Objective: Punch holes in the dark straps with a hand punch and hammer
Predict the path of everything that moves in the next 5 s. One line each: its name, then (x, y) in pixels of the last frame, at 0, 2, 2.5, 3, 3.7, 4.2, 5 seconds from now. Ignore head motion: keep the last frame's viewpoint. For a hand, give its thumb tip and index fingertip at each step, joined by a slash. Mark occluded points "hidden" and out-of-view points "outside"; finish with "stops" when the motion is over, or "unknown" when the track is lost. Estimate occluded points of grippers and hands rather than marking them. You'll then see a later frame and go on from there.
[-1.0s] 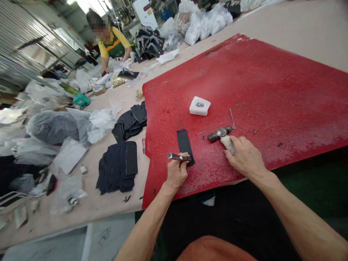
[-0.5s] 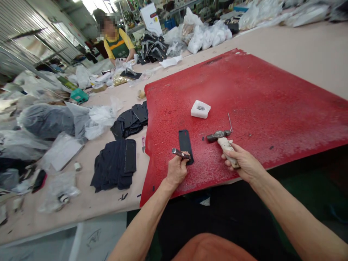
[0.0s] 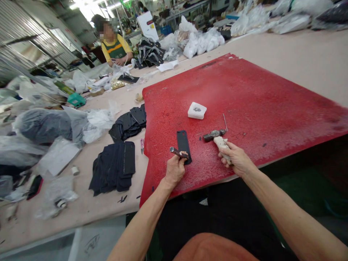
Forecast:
ball-peen hammer with wrapped handle: (220, 143) (230, 103) (215, 139) (217, 143) stops
metal hand punch: (179, 152) (187, 152) (186, 154) (164, 153) (163, 157) stops
left hand: (183, 159)/(187, 156) (185, 160)/(187, 161) (184, 160)/(187, 160) (173, 155)/(176, 154) (169, 161)/(172, 158) stops
right hand: (220, 149)/(219, 143) (212, 153)/(202, 113) (219, 148)/(217, 134) (193, 160)/(192, 158) (187, 162)/(186, 163) (189, 161)/(187, 157) (194, 174)/(192, 176)

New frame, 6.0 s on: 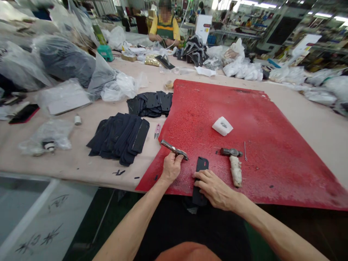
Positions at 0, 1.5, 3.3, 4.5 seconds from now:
dark strap: (201, 181) (207, 169) hidden hidden
dark strap: (140, 136) (140, 136) (140, 136) (144, 143)
right hand: (204, 188)/(195, 185) (207, 161)/(197, 159) (142, 140)/(135, 138) (141, 138)/(143, 140)

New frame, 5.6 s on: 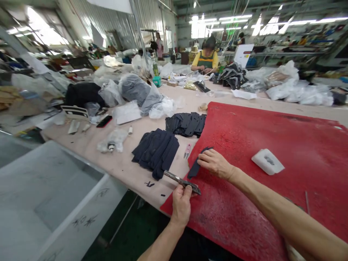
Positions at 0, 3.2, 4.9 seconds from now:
metal hand punch: (182, 182) (191, 179) (140, 194)
dark strap: (199, 162) (235, 202) (235, 208)
left hand: (189, 185)/(192, 186) (193, 179)/(195, 181) (137, 197)/(137, 195)
right hand: (200, 165)/(197, 164) (241, 211)/(237, 203) unknown

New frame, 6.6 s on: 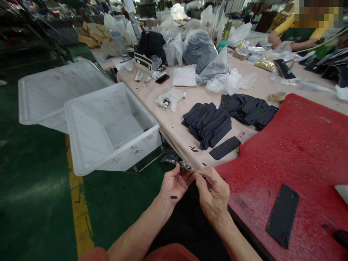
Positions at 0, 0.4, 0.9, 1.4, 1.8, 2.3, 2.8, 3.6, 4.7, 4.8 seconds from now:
metal hand punch: (179, 164) (180, 167) (182, 167) (180, 166) (172, 161) (167, 162) (156, 168) (157, 168) (184, 154) (199, 155)
thin metal rod: (206, 176) (199, 176) (205, 176) (212, 198) (200, 204) (208, 180) (192, 217) (195, 195) (268, 190) (322, 214)
left hand: (181, 164)/(184, 165) (180, 165)/(184, 163) (181, 167)/(186, 165) (178, 164)/(182, 164) (170, 159)/(175, 157) (178, 169)/(176, 163) (166, 171)/(165, 165) (165, 173)/(163, 169) (191, 161)/(189, 158) (208, 165)/(202, 159)
right hand: (196, 176)/(193, 177) (194, 174)/(191, 178) (199, 174)/(195, 178) (199, 195)/(193, 199) (197, 198)/(193, 203) (204, 190)/(197, 185) (196, 226)/(185, 207) (198, 200)/(195, 200) (262, 199)/(249, 190) (313, 220)/(295, 206)

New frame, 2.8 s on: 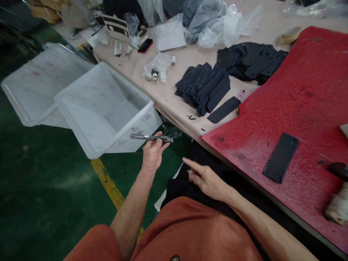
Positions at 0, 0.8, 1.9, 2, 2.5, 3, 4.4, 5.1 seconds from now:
metal hand punch: (152, 138) (153, 139) (178, 121) (193, 119) (273, 121) (301, 119) (297, 122) (299, 123)
thin metal rod: (191, 172) (194, 156) (242, 137) (286, 146) outside outside stops
left hand: (162, 139)/(161, 135) (162, 141)/(161, 139) (187, 128)/(184, 125) (203, 127)/(198, 123) (286, 134)/(274, 126) (304, 133)/(304, 130) (302, 133)/(304, 132) (304, 135)/(307, 135)
right hand: (196, 178)/(185, 167) (199, 161)/(196, 161) (257, 147)/(244, 142) (307, 156)/(290, 148) outside (276, 161)/(290, 149) (266, 174)/(285, 153) (267, 177)/(273, 157)

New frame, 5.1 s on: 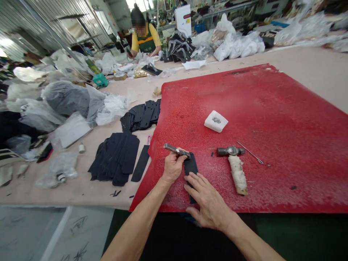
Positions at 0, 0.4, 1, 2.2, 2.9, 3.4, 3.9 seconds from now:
metal hand punch: (177, 151) (180, 150) (181, 155) (184, 157) (188, 157) (185, 155) (185, 156)
dark strap: (192, 178) (194, 178) (193, 185) (195, 188) stops
left hand: (185, 156)/(187, 154) (187, 155)/(188, 153) (188, 159)/(191, 157) (191, 162)/(194, 160) stops
right hand: (191, 209)/(183, 187) (189, 200)/(188, 175) (187, 210)/(189, 186) (187, 213)/(189, 177) unknown

